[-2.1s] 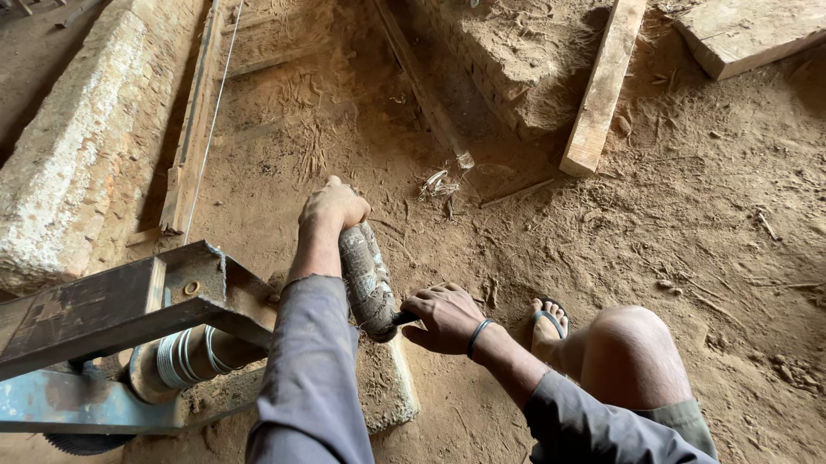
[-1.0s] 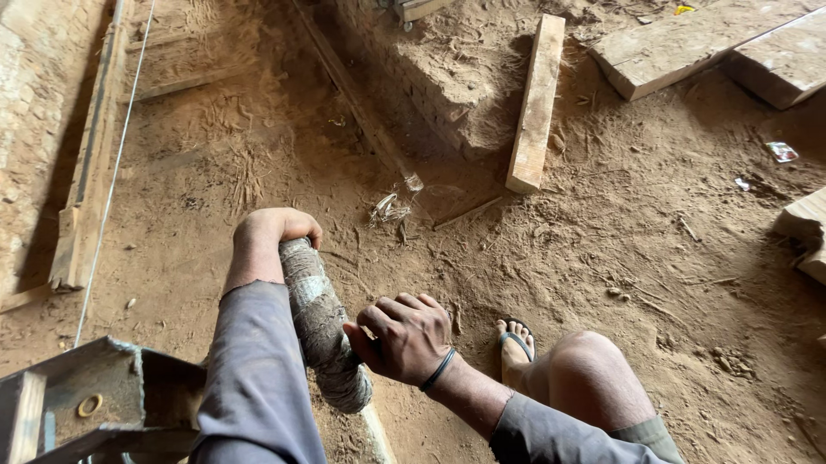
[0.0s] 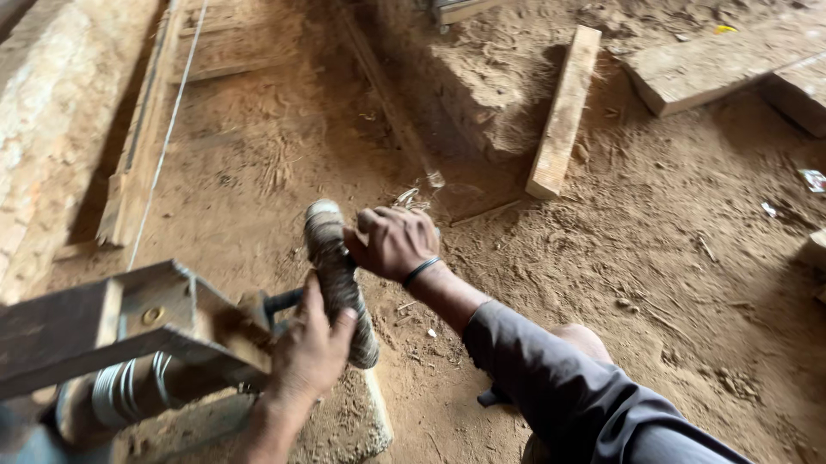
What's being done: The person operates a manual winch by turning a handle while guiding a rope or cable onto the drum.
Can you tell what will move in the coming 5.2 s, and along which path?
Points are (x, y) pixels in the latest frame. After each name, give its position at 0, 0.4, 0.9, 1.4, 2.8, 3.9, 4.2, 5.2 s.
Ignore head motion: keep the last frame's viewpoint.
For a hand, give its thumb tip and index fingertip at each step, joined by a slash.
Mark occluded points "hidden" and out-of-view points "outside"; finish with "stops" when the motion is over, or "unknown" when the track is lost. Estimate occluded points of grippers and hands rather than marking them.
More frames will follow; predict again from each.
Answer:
cloth-wrapped winch handwheel with crank handle: (338, 281) (343, 287) (345, 277) (343, 280) (354, 264) (364, 297) (358, 299) (354, 285)
left hand: (343, 303)/(302, 277) (370, 339)/(344, 334) (387, 344)/(353, 334) (386, 352)/(352, 336) (400, 311)/(339, 267) (361, 249)/(316, 201) (362, 241)/(312, 199) (347, 248)/(313, 218)
right hand: (348, 227)/(374, 239) (342, 202)/(366, 210) (343, 182)/(364, 195) (334, 180)/(354, 187) (355, 202)/(371, 203) (364, 250)/(388, 261) (366, 253)/(389, 262) (380, 296)/(398, 309)

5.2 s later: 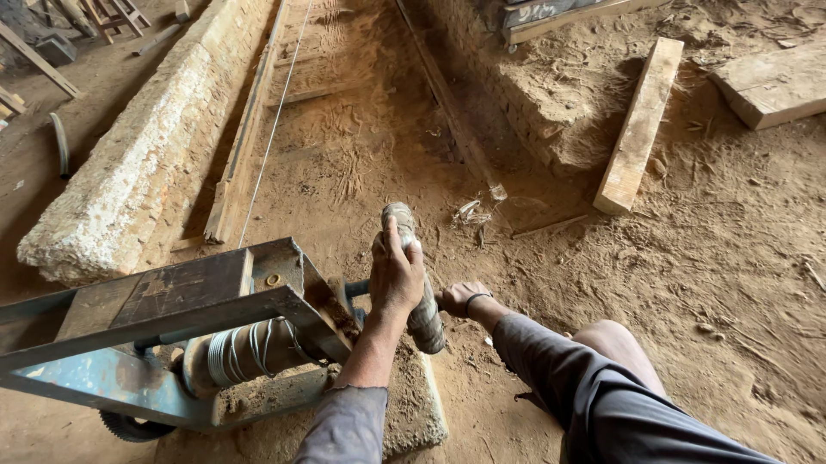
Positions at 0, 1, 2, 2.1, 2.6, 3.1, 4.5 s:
cloth-wrapped winch handwheel with crank handle: (417, 280) (394, 272) (383, 270) (382, 269) (403, 301) (414, 301) (416, 273)
left hand: (415, 242)/(387, 214) (416, 270)/(368, 225) (381, 242)/(360, 214) (386, 243)/(366, 218) (415, 230)/(399, 224) (422, 222)/(405, 226) (437, 347)/(401, 316)
right hand: (438, 294)/(454, 309) (425, 324)/(438, 334) (432, 345)/(432, 337) (432, 343)/(429, 334) (436, 345)/(448, 333) (435, 305)/(455, 301) (420, 232)/(442, 225)

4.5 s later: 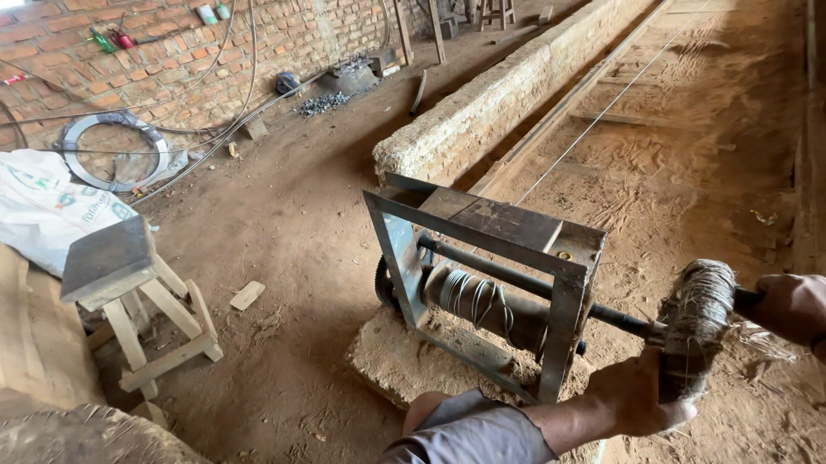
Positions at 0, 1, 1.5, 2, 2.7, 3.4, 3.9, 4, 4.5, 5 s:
cloth-wrapped winch handwheel with crank handle: (693, 329) (687, 324) (683, 325) (694, 316) (678, 356) (671, 356) (666, 353) (667, 354) (674, 339) (677, 320)
left hand: (690, 415)/(655, 356) (705, 422)/(675, 342) (716, 407)/(700, 330) (726, 358)/(730, 292) (729, 326)/(734, 257) (731, 290)/(724, 253) (720, 272)/(708, 252) (718, 279)/(698, 246) (711, 333)/(696, 285) (718, 370)/(692, 302)
right hand: (719, 293)/(757, 302) (715, 277)/(756, 284) (710, 295)/(738, 295) (717, 299)/(736, 296) (729, 319)/(726, 322) (709, 352)/(718, 369) (689, 382)/(698, 396) (687, 392)/(693, 403) (681, 423)/(686, 427) (685, 432)/(686, 435)

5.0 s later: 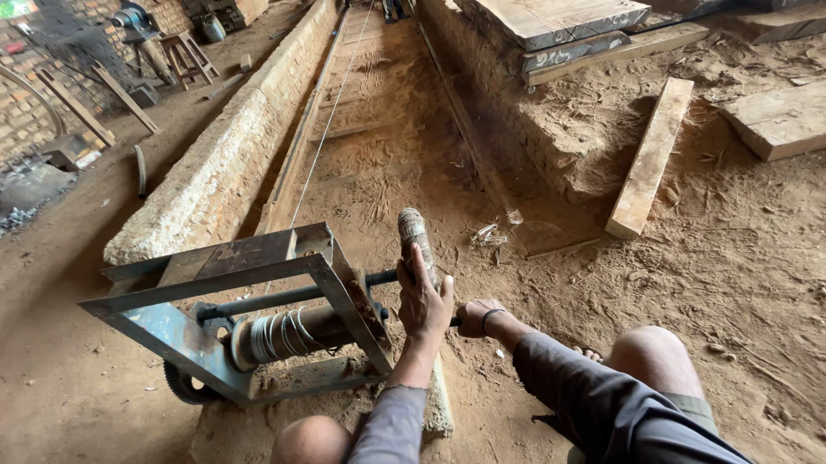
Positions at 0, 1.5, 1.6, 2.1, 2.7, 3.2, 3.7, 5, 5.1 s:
cloth-wrapped winch handwheel with crank handle: (418, 262) (430, 281) (431, 280) (424, 279) (423, 273) (419, 265) (421, 262) (431, 283) (433, 289)
left hand: (445, 277)/(410, 245) (427, 228)/(412, 211) (429, 230)/(418, 225) (419, 213)/(410, 218) (428, 270)/(402, 245) (433, 298)/(405, 269) (439, 307)/(410, 272) (436, 252)/(409, 212) (436, 246)/(408, 209)
right hand: (465, 329)/(467, 330) (450, 279)/(460, 277) (444, 273)/(459, 270) (437, 245)/(452, 244) (429, 235)/(451, 235) (422, 221)/(450, 226) (421, 221)/(454, 221) (441, 256)/(457, 254) (443, 264)/(459, 262)

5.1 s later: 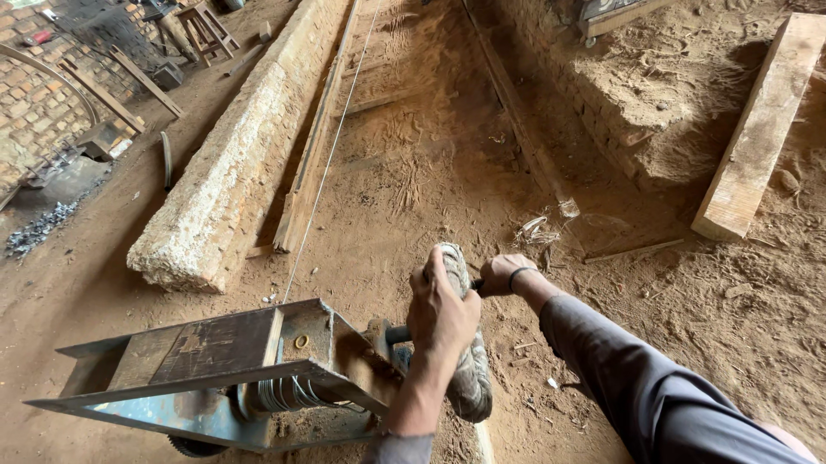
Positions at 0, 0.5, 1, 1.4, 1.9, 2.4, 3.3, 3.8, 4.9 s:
cloth-wrapped winch handwheel with crank handle: (465, 335) (458, 337) (456, 330) (450, 319) (445, 311) (457, 334) (472, 348) (476, 341) (478, 341)
left hand: (466, 295)/(427, 246) (445, 255)/(441, 261) (441, 283)/(424, 249) (449, 294)/(418, 263) (463, 322)/(426, 295) (452, 309)/(422, 262) (453, 269)/(443, 273) (458, 262)/(443, 259) (467, 253)/(456, 253)
right hand: (476, 291)/(496, 286) (478, 335)/(504, 339) (480, 343)/(499, 343) (495, 356)/(504, 357) (503, 373)/(510, 372) (512, 398)/(516, 397) (500, 420)/(503, 395) (491, 379)/(508, 384) (487, 324)/(510, 337)

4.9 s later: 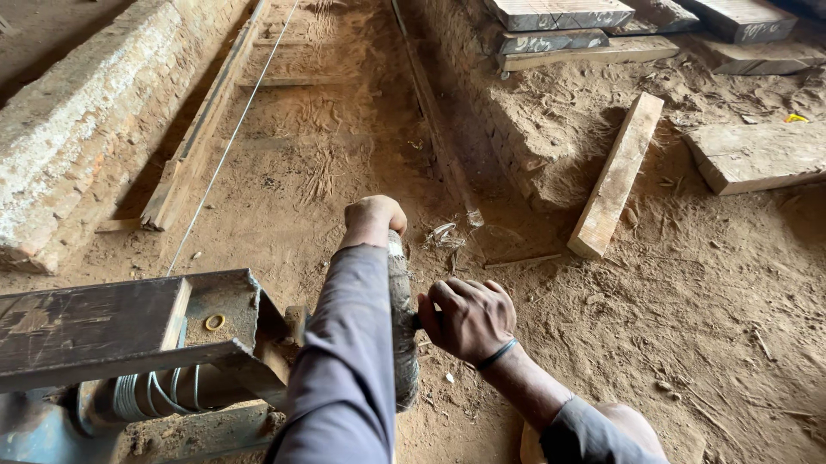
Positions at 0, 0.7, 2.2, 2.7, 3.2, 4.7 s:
cloth-wrapped winch handwheel with crank handle: (401, 316) (381, 310) (374, 298) (375, 294) (380, 308) (372, 313)
left hand: (394, 231)/(382, 232) (399, 302)/(361, 258) (404, 370)/(358, 310) (415, 342)/(368, 295) (397, 305)/(365, 249) (378, 280)/(337, 245)
right hand: (421, 294)/(442, 308) (401, 232)/(421, 250) (385, 213)/(404, 221) (387, 223)/(407, 228) (393, 238)/(412, 248) (392, 306)/(411, 327)

